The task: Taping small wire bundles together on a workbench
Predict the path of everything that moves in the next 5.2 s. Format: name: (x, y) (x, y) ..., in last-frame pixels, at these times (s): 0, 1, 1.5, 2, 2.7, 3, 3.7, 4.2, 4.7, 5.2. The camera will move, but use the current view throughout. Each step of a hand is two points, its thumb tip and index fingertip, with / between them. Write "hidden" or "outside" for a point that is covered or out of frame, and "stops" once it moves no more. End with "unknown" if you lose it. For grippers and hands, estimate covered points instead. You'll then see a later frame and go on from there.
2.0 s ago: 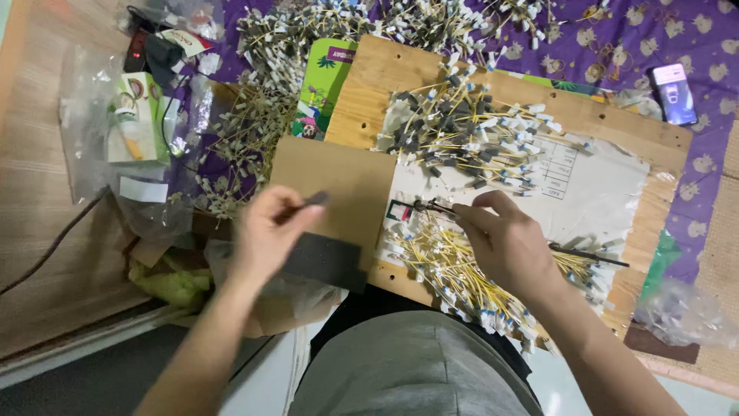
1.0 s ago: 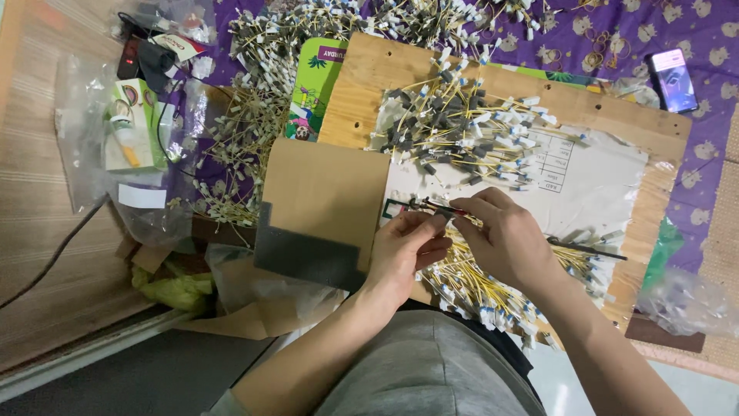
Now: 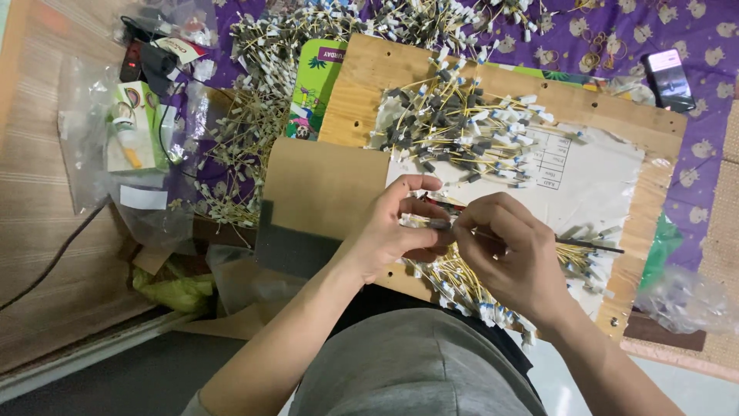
yellow wire bundle with white connectors: hidden hidden hidden hidden hidden (433, 205) (445, 205) (449, 206) (438, 224) (441, 235)
dark grey foam tape piece: hidden hidden hidden hidden (343, 265) (361, 230) (442, 213) (442, 210) (438, 226) (441, 235)
left hand: (447, 241)/(439, 185) (435, 202)/(448, 187) (460, 217)/(463, 210) (326, 259)/(339, 230) (351, 273)/(345, 254) (369, 241)/(352, 216) (438, 220)/(433, 216) (424, 214)/(438, 236) (433, 249)/(438, 196) (445, 255)/(446, 194)
right hand: (456, 228)/(457, 224) (465, 238)/(464, 234) (472, 218)/(460, 231) (459, 258)/(456, 259) (463, 254)/(463, 252) (440, 206)/(441, 202) (457, 217)/(455, 203) (463, 208)/(464, 210) (454, 230)/(457, 233) (461, 250)/(461, 250)

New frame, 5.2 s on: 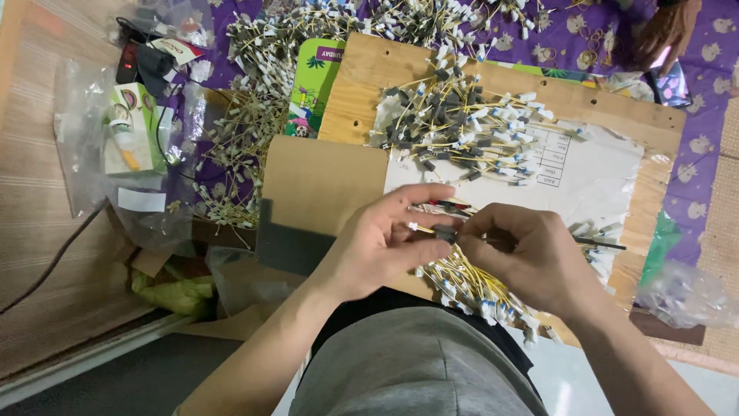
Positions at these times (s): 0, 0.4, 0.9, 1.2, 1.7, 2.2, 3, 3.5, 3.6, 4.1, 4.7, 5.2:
yellow wire bundle with white connectors: hidden hidden hidden hidden (433, 200) (445, 204) (450, 205) (440, 222) (443, 227) (438, 228) (469, 206) hidden
dark grey foam tape piece: hidden hidden hidden hidden (369, 226) (444, 210) (444, 210) (441, 240) (436, 228) (430, 227) hidden hidden
left hand: (449, 252)/(449, 192) (454, 229)/(471, 213) (333, 260)/(345, 239) (336, 263)/(335, 255) (371, 232)/(359, 216) (439, 219)/(434, 214) (439, 214)/(444, 235) (441, 237)/(449, 217) (444, 246)/(442, 197) (409, 199)/(429, 183) (407, 225)/(414, 183) (324, 261)/(328, 248)
right hand: (464, 247)/(464, 248) (462, 229)/(458, 235) (483, 256)/(486, 253) (489, 253)/(497, 256) (440, 199)/(440, 198) (468, 212)/(462, 203) (460, 204)/(462, 202) (454, 226)/(457, 229) (454, 226)/(456, 227) (452, 236)/(450, 232) (468, 206)/(464, 204) (464, 263)/(468, 259)

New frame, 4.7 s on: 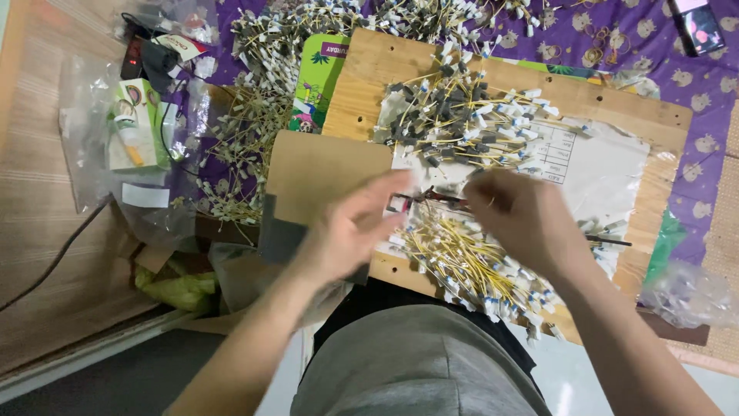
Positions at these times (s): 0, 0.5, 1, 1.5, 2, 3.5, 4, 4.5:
yellow wire bundle with white connectors: hidden hidden (464, 239) (437, 197) (450, 200) (443, 215) (449, 222) (456, 235)
dark grey foam tape piece: hidden hidden (336, 239) (383, 219) (446, 209) (442, 217) (446, 221) (448, 237)
left hand: (410, 220)/(416, 178) (326, 258)/(329, 244) (339, 244)/(322, 241) (385, 229)/(366, 223) (445, 222)/(437, 219) (452, 234)/(450, 193) (442, 231)/(457, 189) (446, 247)/(471, 217)
right hand: (470, 202)/(466, 200) (465, 260)/(470, 256) (468, 239)/(470, 232) (444, 202)/(447, 201) (464, 208)/(464, 194) (464, 223)/(466, 218) (466, 233)/(465, 225) (465, 244)/(468, 250)

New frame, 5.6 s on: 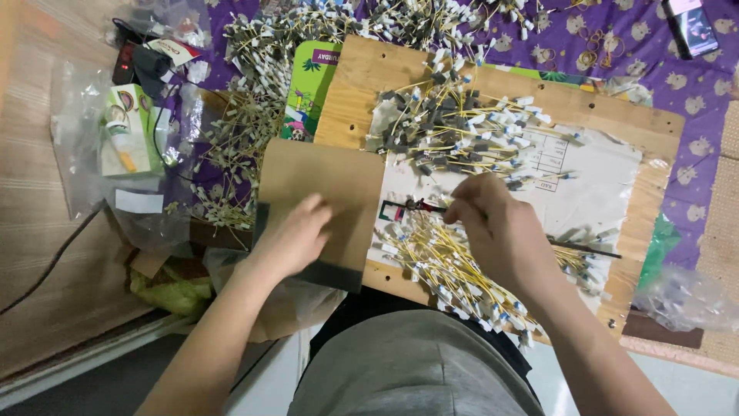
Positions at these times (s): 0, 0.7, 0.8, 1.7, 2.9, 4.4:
dark grey foam tape piece: hidden hidden hidden (440, 215) (443, 233) hidden
left hand: (326, 239)/(335, 221) (313, 260)/(313, 248) (313, 260)/(309, 248) (437, 224)/(431, 224) (439, 215)/(452, 218) (360, 147)/(368, 115)
right hand: (459, 209)/(457, 194) (443, 214)/(443, 212) (453, 215)/(452, 208) (456, 217)/(455, 205) (460, 228)/(461, 227) (478, 252)/(478, 234)

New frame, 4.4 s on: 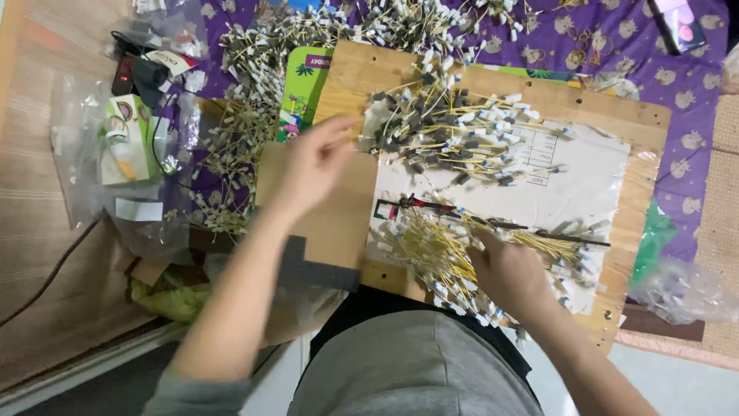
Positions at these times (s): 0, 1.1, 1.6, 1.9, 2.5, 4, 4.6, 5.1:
yellow wire bundle with white connectors: hidden (429, 207) (428, 205) (434, 206) (435, 206) (438, 216) (437, 228) hidden
dark grey foam tape piece: hidden (262, 213) (358, 210) (424, 220) (430, 213) (438, 216) (443, 229) hidden
left hand: (352, 149)/(359, 118) (266, 215)/(252, 218) (359, 217)/(353, 205) (421, 233)/(414, 226) (432, 217)/(423, 218) (437, 228)/(439, 188) (446, 248)/(448, 183) (340, 214)/(344, 190)
right hand: (473, 250)/(472, 232) (439, 214)/(435, 207) (438, 213)/(435, 210) (442, 213)/(438, 202) (444, 215)/(439, 201) (458, 229)/(452, 218) (459, 233)/(456, 241) (461, 174)/(465, 147)

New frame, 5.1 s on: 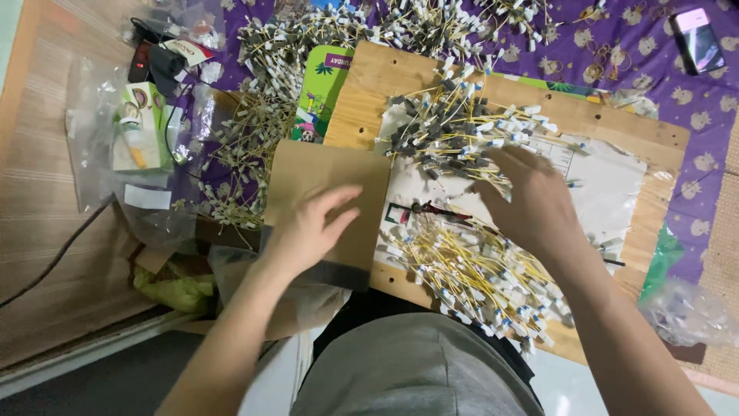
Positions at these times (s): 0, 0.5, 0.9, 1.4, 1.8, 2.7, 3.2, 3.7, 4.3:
yellow wire bundle with white connectors: hidden hidden hidden (469, 231) (458, 208) (451, 212) (453, 213) (458, 219) (443, 230)
dark grey foam tape piece: hidden hidden hidden (327, 236) (361, 218) (445, 220) (448, 218) (452, 216) (450, 228)
left hand: (354, 213)/(359, 190) (308, 255)/(320, 237) (306, 259)/(317, 243) (331, 238)/(315, 241) (356, 226)/(344, 219) (440, 232)/(433, 227) (460, 208)/(441, 218) (420, 190)/(455, 220) (435, 227)/(445, 199)
right hand: (479, 180)/(484, 153) (464, 252)/(469, 250) (454, 256)/(461, 248) (467, 253)/(463, 242) (467, 215)/(468, 210) (463, 225)/(462, 210) (463, 228)/(460, 214) (467, 239)/(466, 233) (472, 239)/(468, 236)

